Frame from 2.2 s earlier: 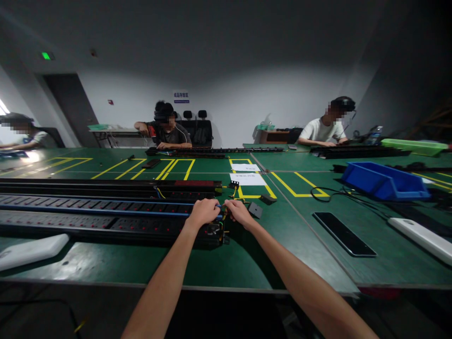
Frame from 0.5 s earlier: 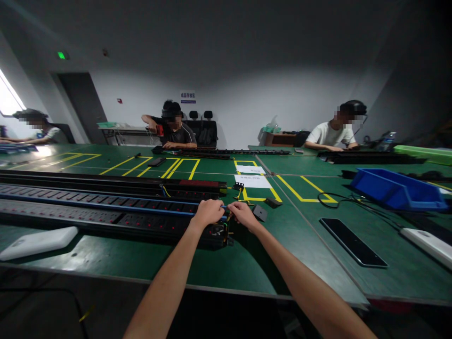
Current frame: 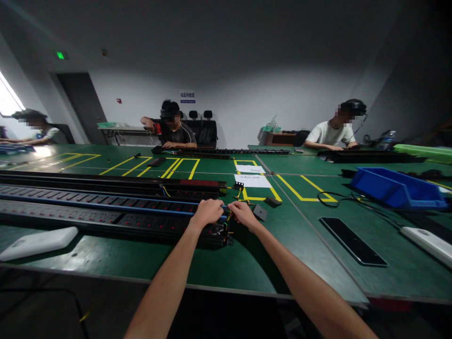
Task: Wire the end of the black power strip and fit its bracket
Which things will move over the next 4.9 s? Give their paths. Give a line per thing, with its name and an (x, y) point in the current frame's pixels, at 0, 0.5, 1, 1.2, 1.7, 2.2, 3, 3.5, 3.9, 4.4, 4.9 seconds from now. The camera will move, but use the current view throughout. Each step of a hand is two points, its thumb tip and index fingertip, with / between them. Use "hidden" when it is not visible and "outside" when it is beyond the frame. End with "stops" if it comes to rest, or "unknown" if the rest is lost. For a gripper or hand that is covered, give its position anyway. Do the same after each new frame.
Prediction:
right hand: (228, 206)/(229, 211) (228, 206)/(229, 211) (230, 201)/(228, 208) (230, 201)/(230, 210) (229, 207)/(230, 212) (228, 208)/(230, 215) (228, 214)/(233, 219) (237, 215)/(237, 218) (235, 215)/(234, 218) (234, 214)/(234, 218) (228, 214)/(227, 214)

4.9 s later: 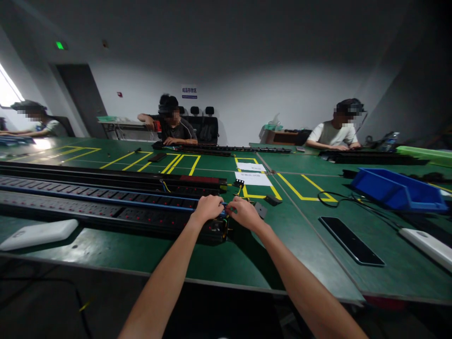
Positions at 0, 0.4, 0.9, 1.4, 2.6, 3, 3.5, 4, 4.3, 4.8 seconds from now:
right hand: (228, 211)/(227, 211) (227, 210)/(226, 212) (229, 212)/(227, 212) (227, 211)/(224, 210) (225, 210)/(225, 213) (226, 213)/(220, 210) (240, 189)/(238, 194) (238, 192)/(237, 196) (238, 197)/(237, 200) (236, 201)/(235, 206)

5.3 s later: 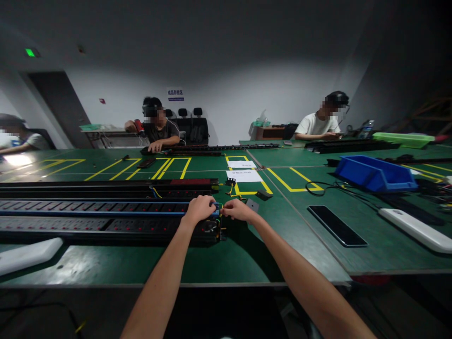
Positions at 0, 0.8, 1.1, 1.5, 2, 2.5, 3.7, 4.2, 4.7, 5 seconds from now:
left hand: (214, 206)/(216, 204) (214, 206)/(216, 205) (213, 206)/(215, 204) (214, 206)/(215, 204) (213, 206)/(215, 204) (214, 206)/(215, 204) (215, 206)/(217, 203) (217, 197)/(217, 198) stops
right hand: (221, 212)/(225, 216) (222, 210)/(225, 215) (224, 211)/(225, 215) (224, 211)/(225, 213) (224, 205)/(224, 209) (222, 206)/(223, 210) (223, 206)/(223, 209) (225, 201)/(224, 204) (224, 204)/(222, 205) (223, 199)/(223, 203)

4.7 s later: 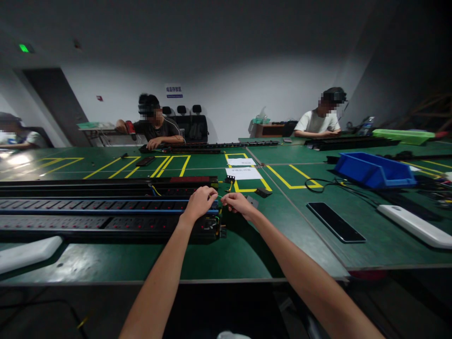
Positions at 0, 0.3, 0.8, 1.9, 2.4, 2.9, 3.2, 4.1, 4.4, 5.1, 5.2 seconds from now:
left hand: (217, 195)/(217, 197) (216, 193)/(215, 196) (215, 193)/(216, 197) (215, 197)/(215, 200) (214, 199)/(215, 198) (213, 202)/(213, 201) stops

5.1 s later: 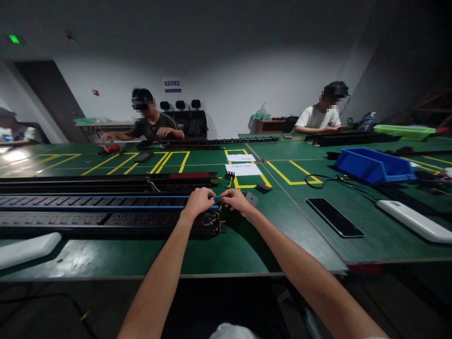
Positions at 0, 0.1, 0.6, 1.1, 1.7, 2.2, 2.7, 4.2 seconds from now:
left hand: (213, 199)/(216, 197) (213, 199)/(216, 197) (207, 192)/(215, 195) (207, 191)/(214, 195) (207, 191)/(212, 194) (207, 192)/(213, 195) (213, 198)/(215, 196) (212, 199)/(216, 197)

